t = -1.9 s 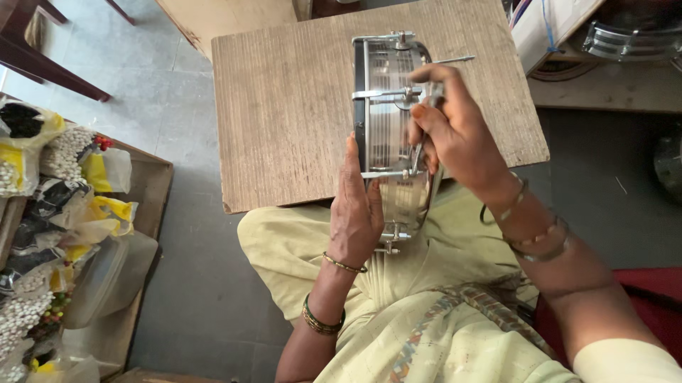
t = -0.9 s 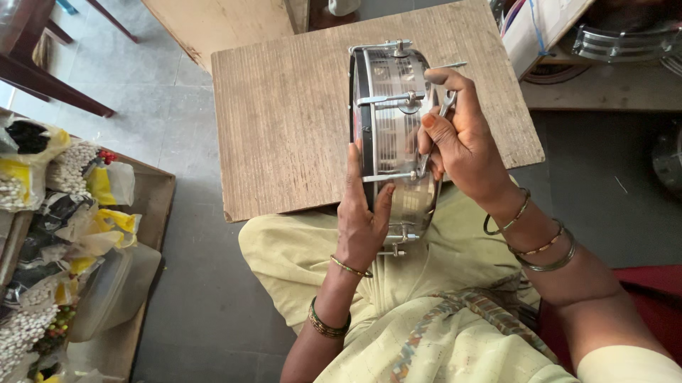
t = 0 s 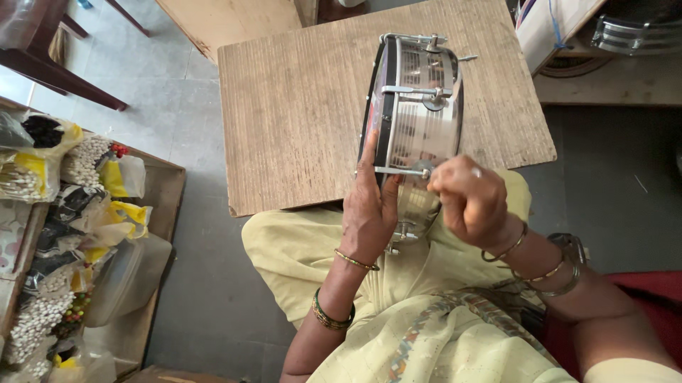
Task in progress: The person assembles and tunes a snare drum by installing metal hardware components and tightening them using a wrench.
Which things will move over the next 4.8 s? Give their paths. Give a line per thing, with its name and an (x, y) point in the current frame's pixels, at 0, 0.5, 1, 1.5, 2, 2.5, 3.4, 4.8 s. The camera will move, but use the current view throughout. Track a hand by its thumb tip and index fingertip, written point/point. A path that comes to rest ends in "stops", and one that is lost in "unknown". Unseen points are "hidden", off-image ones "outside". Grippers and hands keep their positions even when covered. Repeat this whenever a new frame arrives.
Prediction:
silver open-end wrench: (456, 173) (481, 135) (466, 139) (463, 160) (451, 114) (461, 160) (491, 126) (465, 177)
left hand: (395, 175)/(369, 133) (397, 176)/(371, 133) (399, 174)/(377, 132) (394, 163)/(370, 124) (393, 166)/(367, 128) (388, 163)/(361, 125) (403, 181)/(381, 136) (394, 172)/(367, 133)
right hand: (441, 180)/(443, 177) (487, 118)/(493, 101) (458, 121)/(466, 94) (444, 166)/(441, 164) (447, 92)/(445, 67) (444, 171)/(446, 167) (494, 109)/(500, 89) (455, 173)/(474, 158)

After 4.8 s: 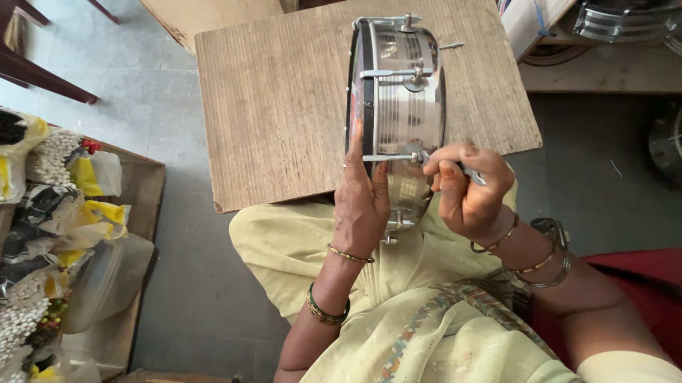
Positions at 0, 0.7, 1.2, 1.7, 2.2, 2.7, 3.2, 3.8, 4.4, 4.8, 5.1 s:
chrome snare drum: (396, 128) (368, 135) (365, 157) (380, 158) (388, 154) (388, 153) (395, 154) stops
silver open-end wrench: (455, 166) (421, 104) (417, 170) (487, 176) (449, 157) (478, 109) (430, 106) (464, 95) (437, 107) (456, 152) (429, 113)
left hand: (382, 163)/(352, 123) (363, 161)/(329, 125) (354, 147)/(305, 111) (362, 161)/(322, 127) (375, 168)/(334, 131) (374, 173)/(335, 136) (379, 178)/(342, 138) (385, 183)/(347, 141) stops
right hand: (445, 161)/(464, 145) (416, 88)/(422, 55) (415, 162)/(420, 130) (490, 173)/(517, 146) (441, 153)/(457, 135) (474, 96)/(496, 54) (428, 77)/(425, 43) (464, 84)/(481, 63) (435, 81)/(433, 57) (443, 142)/(458, 116) (411, 82)/(406, 60)

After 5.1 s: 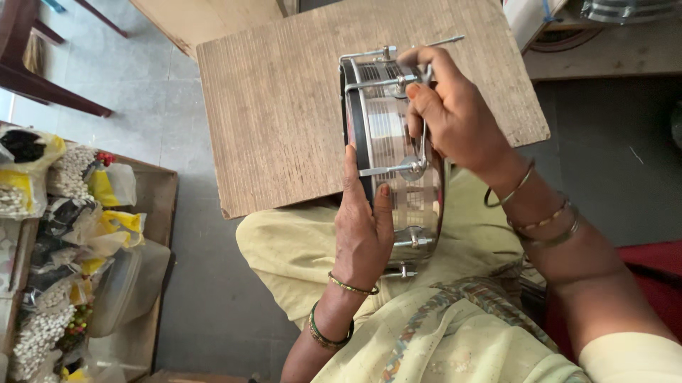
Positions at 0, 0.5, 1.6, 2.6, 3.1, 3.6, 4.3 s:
silver open-end wrench: (425, 117) (443, 142) (478, 137) (436, 140) (484, 109) (425, 124) (506, 90)
left hand: (384, 186)/(344, 146) (383, 185)/(345, 144) (388, 188)/(350, 146) (380, 179)/(343, 139) (382, 177)/(346, 137) (376, 173)/(339, 132) (368, 177)/(329, 139)
right hand: (406, 86)/(400, 65) (436, 124)/(445, 95) (481, 117)/(493, 99) (428, 118)/(433, 84) (477, 97)/(484, 70) (411, 108)/(416, 77) (518, 56)/(517, 32)

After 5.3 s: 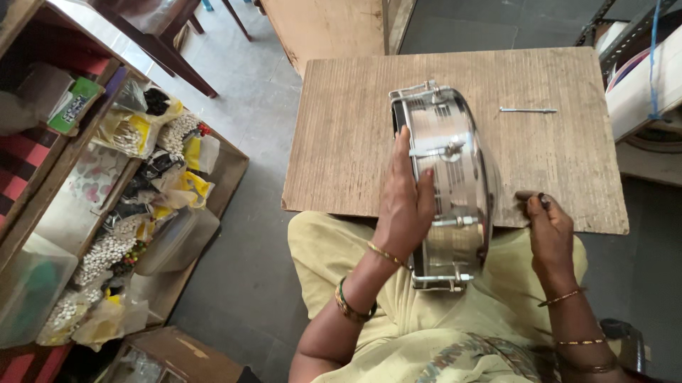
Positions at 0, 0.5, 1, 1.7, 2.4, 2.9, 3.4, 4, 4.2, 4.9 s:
chrome snare drum: (445, 187) (447, 175) (443, 173) (450, 176) (450, 174) (455, 188) (436, 208) (438, 208) (437, 213) (448, 180)
silver open-end wrench: (541, 202) (560, 207) (509, 204) (504, 222) (507, 212) (538, 207) (515, 230) hidden hidden hidden
left hand: (427, 173)/(400, 131) (429, 152)/(406, 110) (431, 152)/(411, 107) (435, 161)/(419, 114) (435, 159)/(421, 112) (440, 182)/(421, 132) (415, 162)/(395, 121) (416, 167)/(394, 135) (412, 173)/(397, 163) (406, 196)/(399, 173)
right hand: (532, 198)/(520, 195) (576, 197)/(597, 181) (506, 195)/(525, 187) (501, 206)/(512, 199) (503, 195)/(517, 182) (548, 184)/(555, 164) (525, 210)/(512, 206) (462, 254)/(453, 254) (464, 243)/(452, 243) (491, 181)/(472, 183)

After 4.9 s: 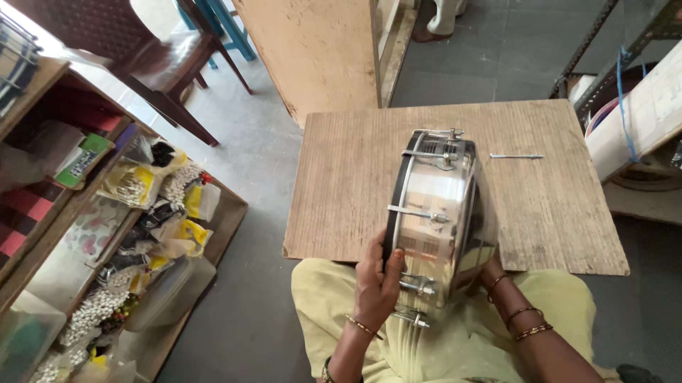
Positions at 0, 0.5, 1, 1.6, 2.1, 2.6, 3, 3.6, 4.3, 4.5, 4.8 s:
chrome snare drum: (439, 226) (440, 215) (437, 207) (457, 212) (459, 213) (457, 211) stops
silver open-end wrench: hidden (513, 201) (490, 251) (551, 226) (521, 225) (551, 178) (521, 190) (513, 205) (515, 199) (517, 191) (489, 171)
left hand: (398, 247)/(391, 223) (404, 243)/(393, 219) (409, 223)/(374, 185) (442, 220)/(409, 180) (454, 227)/(428, 196) (451, 224)/(426, 194) (452, 224)/(427, 193) (448, 223)/(424, 192) stops
right hand: (482, 223)/(464, 225) (528, 196)/(521, 195) (478, 252)/(474, 239) (572, 226)/(592, 205) (518, 220)/(528, 216) (561, 160)/(571, 147) (519, 175)/(527, 159) (511, 187)/(523, 183) (525, 181)/(532, 175) (522, 169)/(525, 157) (487, 130)/(482, 123)

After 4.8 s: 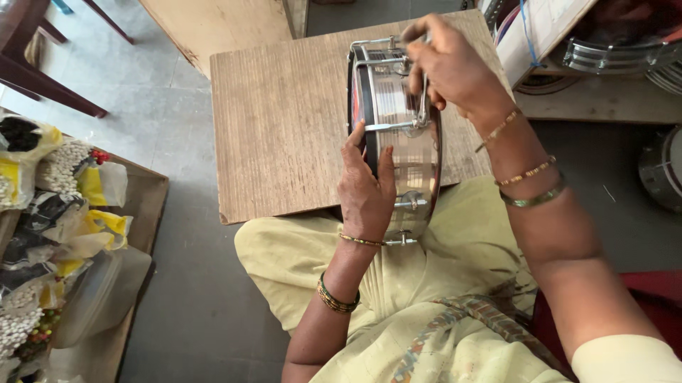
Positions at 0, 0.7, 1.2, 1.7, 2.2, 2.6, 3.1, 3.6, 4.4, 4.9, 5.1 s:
silver open-end wrench: (424, 87) (417, 89) (452, 111) (431, 84) (447, 107) (434, 95) (408, 80) (413, 82) (413, 87) (438, 74) (431, 106)
left hand: (387, 150)/(357, 122) (386, 152)/(358, 125) (385, 150)/(355, 123) (390, 155)/(362, 127) (383, 152)/(354, 126) (378, 153)/(349, 128) (374, 153)/(344, 129) (375, 151)/(345, 125) (372, 148)/(341, 123) (378, 147)/(348, 120) (379, 147)/(350, 121)
right hand: (416, 39)/(410, 32) (403, 45)/(399, 39) (450, 79)/(451, 62) (422, 37)/(418, 29) (452, 89)/(458, 78) (433, 70)/(436, 55) (400, 37)/(397, 23) (410, 42)/(406, 29) (411, 64)/(412, 50) (433, 49)/(433, 31) (423, 91)/(428, 73)

